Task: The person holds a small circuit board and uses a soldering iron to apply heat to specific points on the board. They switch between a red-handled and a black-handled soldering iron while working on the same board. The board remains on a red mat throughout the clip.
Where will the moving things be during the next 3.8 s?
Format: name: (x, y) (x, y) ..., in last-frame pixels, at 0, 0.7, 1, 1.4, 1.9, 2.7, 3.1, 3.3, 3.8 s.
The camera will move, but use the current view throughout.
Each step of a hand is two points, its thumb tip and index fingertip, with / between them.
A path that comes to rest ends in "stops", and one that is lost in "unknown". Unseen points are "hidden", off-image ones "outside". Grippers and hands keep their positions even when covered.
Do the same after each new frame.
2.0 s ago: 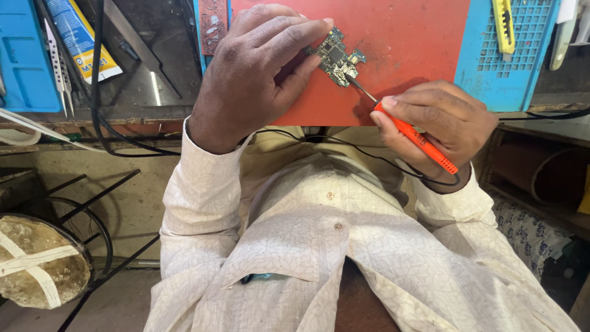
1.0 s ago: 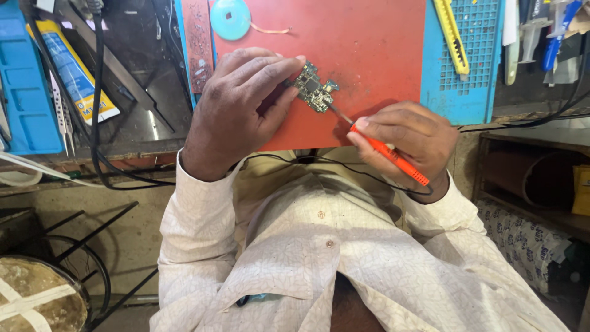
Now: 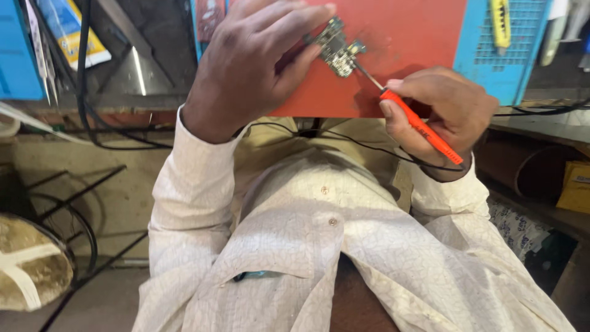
small green circuit board: (336, 47) (315, 52) (315, 58) (314, 59) (318, 60) (316, 49) (317, 46) (314, 43) (310, 45)
red-handled soldering iron: (410, 117) (388, 125) (388, 130) (386, 133) (385, 135) (382, 129) (381, 128) (377, 123) (418, 119)
left hand: (309, 48)/(319, 16) (292, 53)/(300, 22) (293, 60)/(299, 32) (293, 62)/(298, 35) (296, 60)/(302, 33) (292, 52)/(299, 21) (291, 49)/(301, 14) (291, 47)/(296, 12) (289, 31)/(296, 6)
right hand: (389, 102)/(400, 88) (361, 107)/(367, 97) (361, 111)/(366, 101) (359, 114)/(365, 105) (362, 117)/(361, 113) (363, 114)/(357, 107) (356, 115)/(354, 108) (352, 110)/(352, 104) (390, 100)/(408, 95)

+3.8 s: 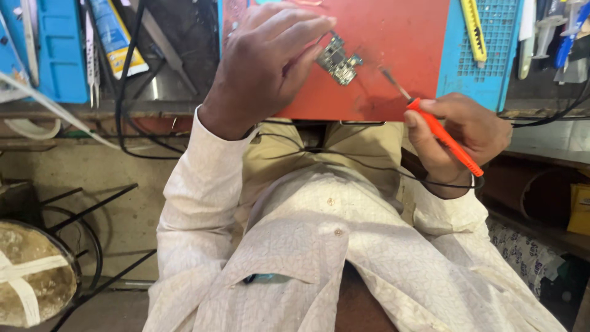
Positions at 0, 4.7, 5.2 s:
small green circuit board: (336, 60) (349, 65) (349, 65)
left hand: (318, 49)/(326, 28) (351, 129)/(312, 45) (291, 134)/(293, 89)

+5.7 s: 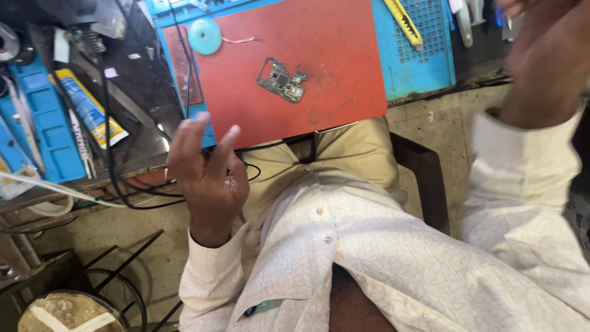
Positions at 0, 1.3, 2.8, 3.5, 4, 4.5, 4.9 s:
small green circuit board: (281, 80) (275, 74) (270, 76) (269, 76) stops
left hand: (227, 151)/(234, 127) (272, 95)/(258, 67) (265, 94)/(251, 72) (262, 93)/(249, 70) (254, 92)/(247, 70) stops
right hand: outside (326, 110)/(325, 96) (325, 109)/(329, 94) (318, 108)/(322, 95) (317, 105)/(325, 93) (315, 107)/(321, 93) (313, 106)/(319, 93)

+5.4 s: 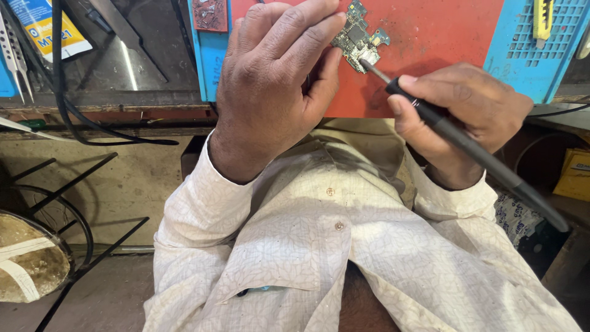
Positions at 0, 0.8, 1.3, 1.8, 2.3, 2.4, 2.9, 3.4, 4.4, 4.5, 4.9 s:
small green circuit board: (357, 37) (354, 36) (352, 36) (351, 36) (350, 34) (350, 34) (348, 35) (346, 34) (343, 33) stops
black-handled soldering iron: (458, 139) (452, 138) (458, 132) (451, 129) (453, 131) (447, 134) (443, 133) (447, 129) (446, 127) (442, 128) (452, 132)
left hand: (330, 56)/(336, 24) (325, 56)/(333, 24) (324, 55)/(332, 22) (326, 53)/(333, 21) (323, 53)/(331, 20) (324, 51)/(331, 21) (321, 53)/(331, 18) (319, 52)/(326, 20) stops
right hand: (394, 94)/(412, 82) (390, 95)/(406, 81) (397, 94)/(410, 79) (393, 90)/(407, 72) (388, 94)/(402, 79) (388, 93)/(402, 78) (380, 95)/(396, 81) stops

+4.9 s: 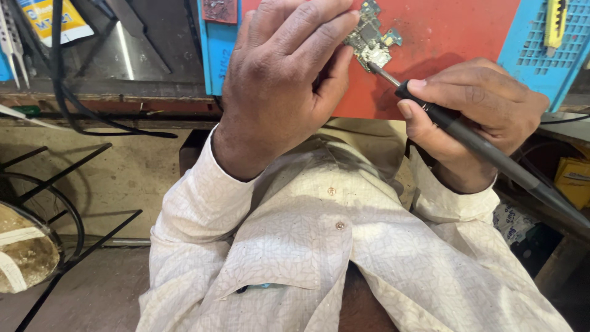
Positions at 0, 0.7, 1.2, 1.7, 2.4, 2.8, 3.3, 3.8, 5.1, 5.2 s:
small green circuit board: (368, 35) (365, 36) (365, 36) (364, 35) (367, 36) (372, 34) (366, 38) (368, 41) (383, 22) (387, 26)
black-handled soldering iron: (473, 141) (471, 144) (467, 149) (466, 147) (482, 153) (474, 148) (462, 158) (453, 156) (505, 121) (507, 123)
left hand: (339, 53)/(350, 21) (336, 53)/(347, 17) (335, 51)/(348, 19) (332, 52)/(345, 17) (335, 54)/(345, 22) (345, 50)/(354, 16) (334, 54)/(346, 23) (343, 57)/(352, 22) (375, 55)/outside (372, 63)/outside
right hand: (399, 101)/(415, 85) (402, 102)/(415, 88) (403, 108)/(416, 94) (403, 108)/(415, 95) (421, 103)/(435, 93) (425, 114)/(444, 94) (412, 116)/(423, 105) (407, 112)/(416, 103) (436, 56)/(447, 33) (438, 54)/(449, 33)

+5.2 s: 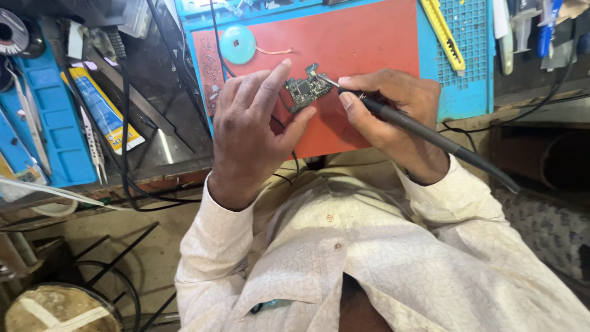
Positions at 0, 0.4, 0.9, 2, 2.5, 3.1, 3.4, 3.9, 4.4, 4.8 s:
black-handled soldering iron: (413, 127) (419, 116) (391, 134) (383, 137) (388, 131) stops
left hand: (308, 111)/(282, 62) (303, 108)/(284, 73) (298, 111)/(279, 82) (301, 110)/(281, 83) (303, 109)/(285, 92) stops
right hand: (349, 95)/(350, 82) (361, 89)/(361, 80) (340, 107)/(340, 93) (338, 109)/(338, 92) (339, 105)/(340, 87) (337, 104)/(338, 85) (339, 97)/(341, 81) (342, 101)/(344, 84) (342, 103)/(343, 86) (341, 108)/(342, 92)

